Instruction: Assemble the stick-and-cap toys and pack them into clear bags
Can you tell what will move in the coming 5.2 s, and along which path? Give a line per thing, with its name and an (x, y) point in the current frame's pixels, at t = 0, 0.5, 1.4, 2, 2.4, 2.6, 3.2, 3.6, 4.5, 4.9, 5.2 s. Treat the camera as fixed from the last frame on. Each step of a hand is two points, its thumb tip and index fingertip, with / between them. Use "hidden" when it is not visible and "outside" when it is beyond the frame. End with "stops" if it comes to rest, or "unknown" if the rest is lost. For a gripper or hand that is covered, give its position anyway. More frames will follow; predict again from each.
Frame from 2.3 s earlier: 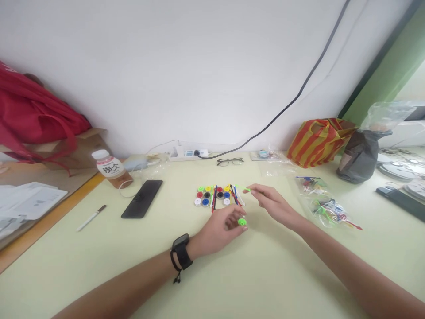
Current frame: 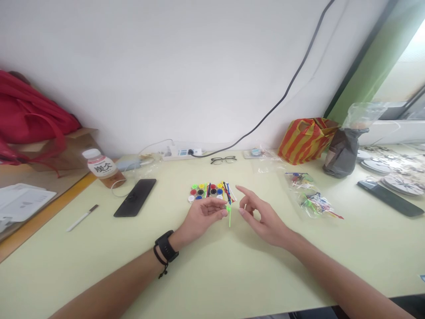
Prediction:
green cap: (228, 209) (230, 212) (244, 218) (273, 191) (269, 192) stops
green stick: (230, 215) (231, 216) (243, 216) (270, 188) stops
white cap: (220, 197) (220, 197) (221, 203) (222, 207) (225, 214) (225, 214) (225, 214) (224, 215) (226, 216) stops
white stick: (232, 193) (232, 193) (232, 193) (232, 193) (236, 192) (238, 192) (243, 191) (240, 206) (248, 193) (229, 214) (227, 220)
left hand: (229, 214)/(228, 206) (231, 217)/(228, 210) (227, 217)/(228, 207) (221, 215)/(226, 208) (229, 223)/(233, 209) (233, 227)/(237, 206) (232, 227)/(236, 203) (227, 223)/(231, 216) (232, 221)/(232, 215) (234, 223)/(233, 216) (234, 223)/(237, 215)
right hand: (242, 212)/(237, 189) (236, 216)/(247, 223) (251, 223)/(257, 224) (267, 191)/(266, 187) (236, 209)/(229, 194) (236, 210)/(229, 195) (247, 201)/(240, 198) (250, 204)/(247, 208) (251, 198)/(251, 208) (240, 213)/(230, 205) (237, 219)/(230, 210)

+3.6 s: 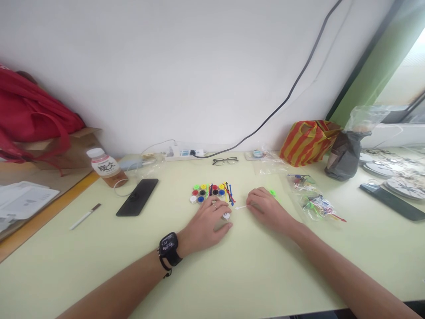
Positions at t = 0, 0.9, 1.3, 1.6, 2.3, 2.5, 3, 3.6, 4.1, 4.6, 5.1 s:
white stick: (242, 207) (251, 194) (232, 214) (229, 221) (234, 220) (235, 220) (235, 221) (233, 217) (236, 220) (235, 216) (236, 223)
left hand: (229, 224)/(233, 217) (234, 222)/(234, 216) (236, 224)/(236, 216) (236, 224)/(239, 216) (231, 224)/(235, 219) (231, 225)/(235, 222) (235, 221)/(238, 219) (233, 214)/(230, 208) (234, 218)/(232, 213) (233, 215)/(230, 210) (235, 219)/(232, 213)
right hand: (252, 205)/(249, 209) (254, 199)/(253, 209) (243, 214)/(233, 205) (239, 220)/(232, 210) (241, 223)/(235, 214) (240, 223)/(235, 216) (243, 215)/(239, 204) (245, 215)/(258, 230) (239, 219)/(237, 212) (240, 222)/(253, 233) (237, 219)/(241, 225)

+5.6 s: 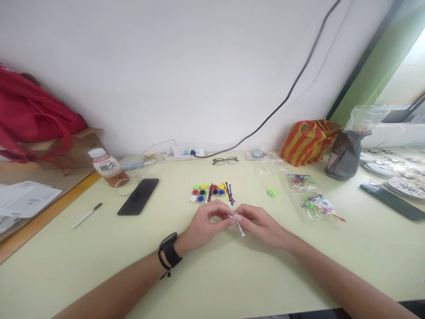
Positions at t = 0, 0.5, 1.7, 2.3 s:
right hand: (236, 216)/(240, 226) (237, 212)/(244, 231) (237, 216)/(239, 217) (232, 224)/(238, 222)

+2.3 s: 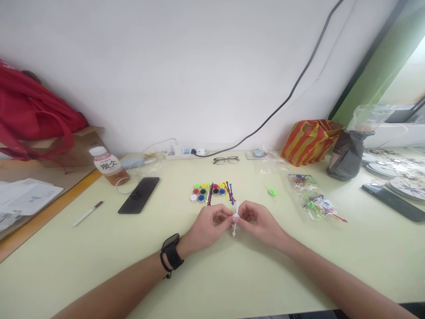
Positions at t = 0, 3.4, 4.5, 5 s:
white cap: (235, 218) (263, 194) stops
white stick: (236, 220) (264, 193) stops
black cap: (216, 191) (223, 210) stops
left hand: (238, 219)/(237, 220) (224, 216)/(230, 212) stops

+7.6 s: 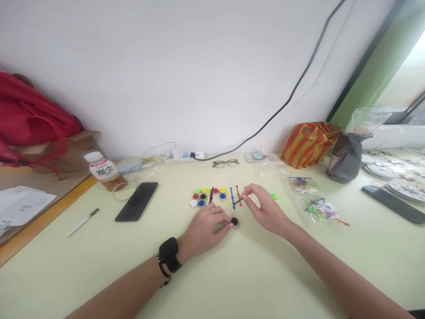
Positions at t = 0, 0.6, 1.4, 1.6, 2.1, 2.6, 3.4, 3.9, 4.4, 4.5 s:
black cap: (234, 222) (234, 222) (232, 224) (232, 224) (231, 224) (232, 224) (232, 224) (241, 221) (251, 218) (255, 214)
black stick: (240, 200) (233, 214) (232, 222) (231, 221) (232, 223) (231, 224) (231, 224) (227, 231) (247, 217) (252, 213)
blue cap: (222, 196) (222, 196) (222, 196) (222, 196) (222, 196) (222, 196) (222, 196) (222, 196) (222, 206) (222, 209)
left hand: (229, 224)/(229, 226) (224, 215)/(222, 223) (232, 228)/(238, 225) (232, 228)/(236, 225) (233, 236)/(233, 232) (217, 209)/(226, 211) (215, 205)/(221, 207) (220, 210)/(228, 198) (221, 213)/(227, 206) (221, 213)/(226, 210)
right hand: (245, 197)/(245, 200) (240, 213)/(238, 212) (238, 222)/(236, 217) (238, 222)/(237, 216) (238, 221)/(238, 220) (238, 217)/(245, 208) (259, 195)/(262, 201) (236, 233)/(226, 234) (253, 219)/(248, 224) (255, 214)/(251, 218)

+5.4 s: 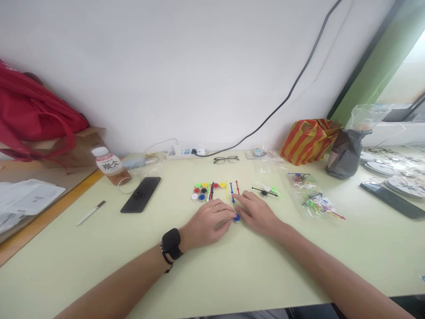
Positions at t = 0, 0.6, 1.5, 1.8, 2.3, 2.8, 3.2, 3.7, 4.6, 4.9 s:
blue stick: (232, 192) (239, 208) (235, 209) (233, 213) (233, 215) (231, 218) (237, 217) (232, 220) stops
left hand: (231, 221)/(240, 221) (228, 216)/(235, 214) (230, 211)/(233, 211) (230, 215)/(236, 212) (232, 218)/(240, 216) (232, 220)/(235, 223) (233, 229)/(235, 226) (231, 230)/(233, 211) (224, 221)/(228, 208) (224, 219)/(226, 207)
right hand: (240, 209)/(232, 202) (241, 206)/(237, 209) (241, 206)/(241, 206) (246, 216)/(241, 211) (247, 217)/(243, 214) (237, 217)/(237, 217) (236, 217)/(237, 219) (242, 216)/(240, 198) (250, 206)/(258, 214) (260, 198)/(259, 192)

